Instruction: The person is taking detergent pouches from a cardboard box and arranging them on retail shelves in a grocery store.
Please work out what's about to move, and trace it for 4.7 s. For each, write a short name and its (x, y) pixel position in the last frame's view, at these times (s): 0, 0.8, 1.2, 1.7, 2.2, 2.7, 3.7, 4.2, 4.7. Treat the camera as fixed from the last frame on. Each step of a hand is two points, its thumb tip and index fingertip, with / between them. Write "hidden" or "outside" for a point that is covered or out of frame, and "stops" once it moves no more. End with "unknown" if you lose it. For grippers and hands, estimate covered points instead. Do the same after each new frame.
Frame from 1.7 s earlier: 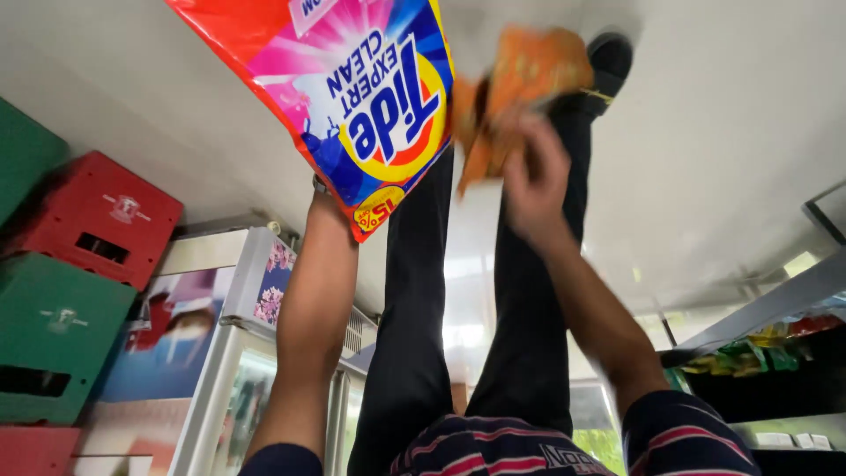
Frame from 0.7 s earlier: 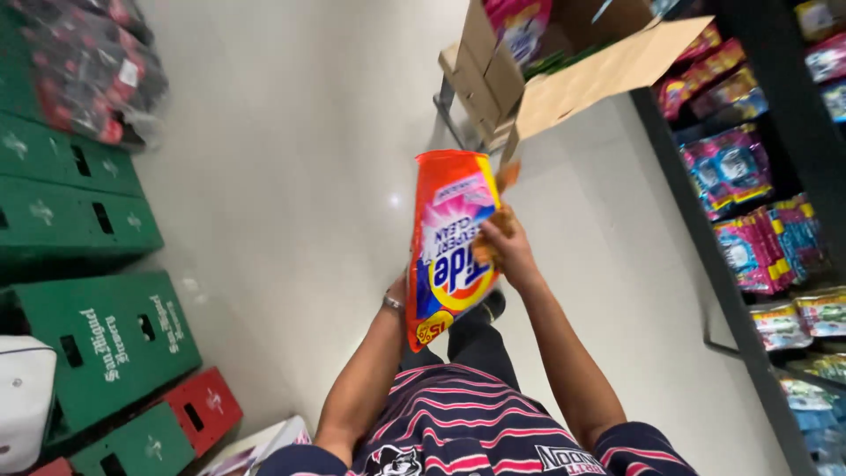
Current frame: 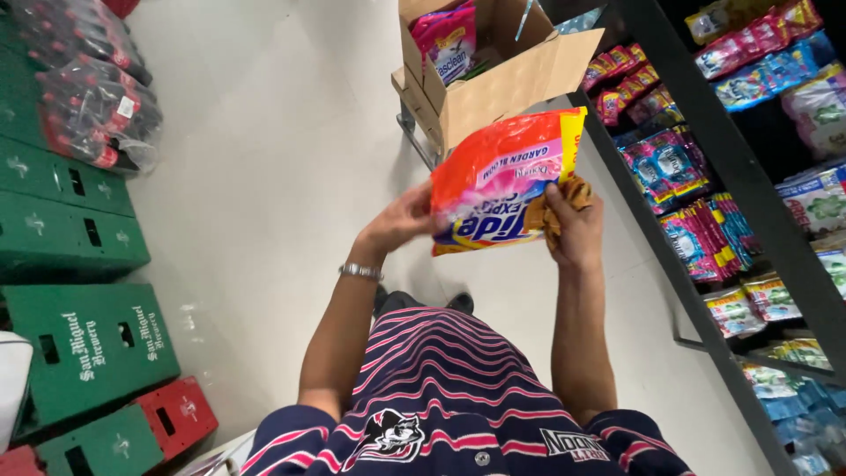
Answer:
Tide Garden Bloom detergent pouch: (508, 181) (519, 104) (582, 95) (704, 129) outside (829, 82) outside outside outside
orange cleaning cloth: (568, 205) (508, 183) (568, 174) (805, 133) (658, 241) (725, 204) outside outside (672, 35)
left hand: (432, 216)/(456, 176) (493, 145)/(521, 151) (569, 91)/(601, 111) (740, 85)/(757, 106) outside outside outside outside (683, 18)/outside
right hand: (552, 181)/(549, 174) (498, 187)/(495, 183) (574, 146)/(562, 131) (770, 115)/(820, 102) (797, 250)/(777, 220) (808, 160)/(809, 153) outside outside (694, 34)/(701, 5)

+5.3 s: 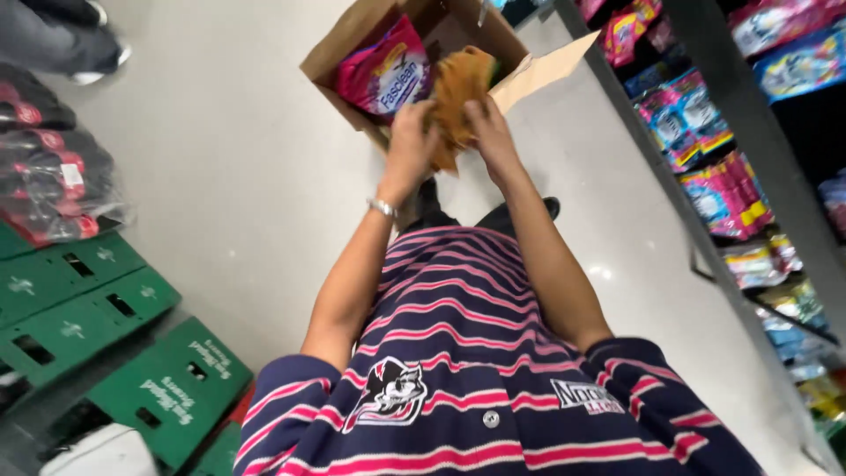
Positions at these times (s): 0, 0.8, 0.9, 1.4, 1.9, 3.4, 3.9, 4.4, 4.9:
orange cleaning cloth: (459, 99) (421, 86) (421, 86) (421, 86) hidden hidden hidden hidden hidden
left hand: (438, 130)/(436, 100) (695, 196)/(723, 163) (754, 205)/(787, 169) outside outside outside outside outside outside
right hand: (477, 104)/(474, 91) (730, 263)/(726, 246) (772, 282)/(770, 262) outside outside outside outside outside outside

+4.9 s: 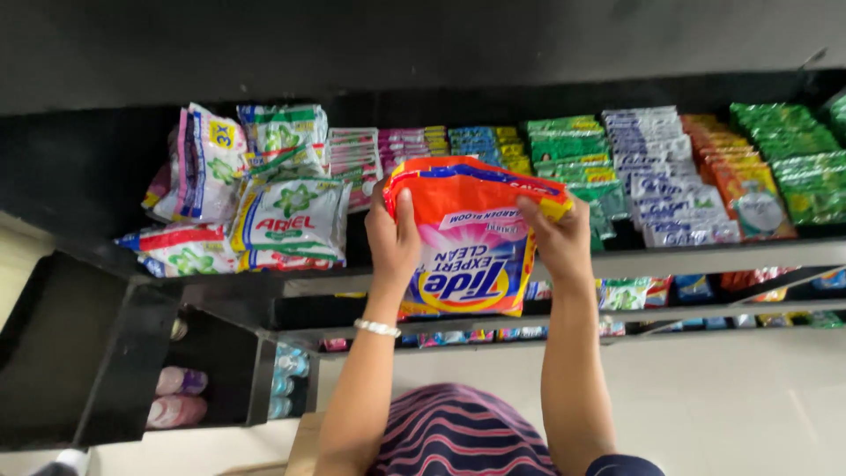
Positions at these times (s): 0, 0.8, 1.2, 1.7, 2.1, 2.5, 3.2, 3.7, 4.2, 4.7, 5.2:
Tide Garden Bloom detergent pouch: (469, 242) (582, 308) (737, 462) outside outside outside outside outside outside outside outside
pair of Tide detergent pouches: (473, 169) (652, 243) outside outside outside outside outside outside outside outside outside
left hand: (407, 193)/(410, 181) (550, 242)/(549, 219) (787, 398)/(808, 381) outside outside outside outside outside outside outside outside
right hand: (522, 200)/(524, 195) (743, 305)/(748, 293) outside outside outside outside outside outside outside outside outside

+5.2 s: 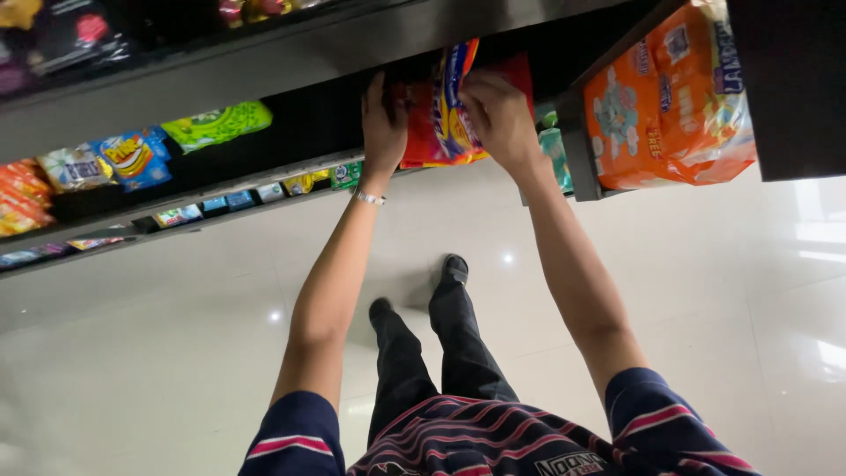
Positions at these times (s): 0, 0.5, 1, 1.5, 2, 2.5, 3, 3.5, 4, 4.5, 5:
Tide Garden Bloom detergent pouch: (447, 103) (359, 367) outside outside outside outside (324, 297) (329, 160) (322, 92) (301, 27) outside
left hand: (400, 105)/(378, 79) (335, 296)/(320, 266) outside outside outside outside (300, 365)/(275, 305) (311, 213)/(285, 182) (292, 121)/(251, 87) (267, 56)/(236, 11) (280, 40)/outside
right hand: (473, 100)/(470, 92) (375, 363)/(359, 354) outside outside outside (368, 457)/(376, 400) (363, 310)/(363, 286) (375, 186)/(378, 163) (363, 107)/(359, 80) (330, 13)/outside outside

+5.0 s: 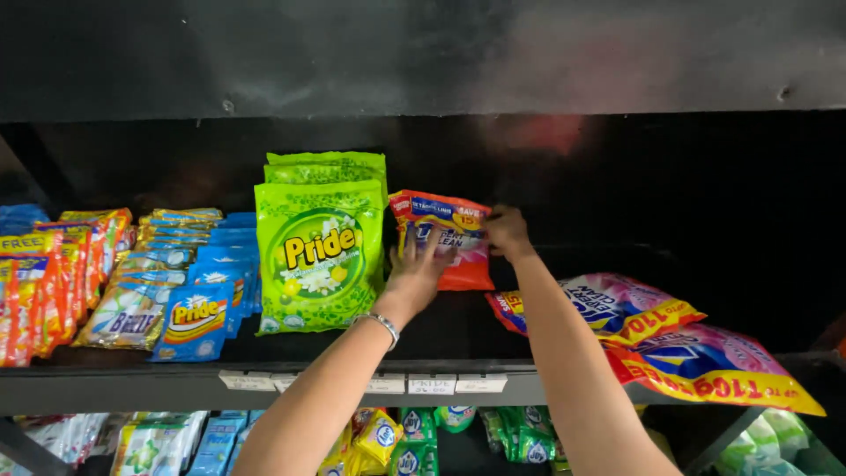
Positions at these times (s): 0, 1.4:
Tide Garden Bloom detergent pouch: (446, 241) (447, 221)
left hand: (421, 276)/(455, 240) (439, 200)/(417, 171)
right hand: (481, 219)/(486, 213) (503, 171)/(507, 161)

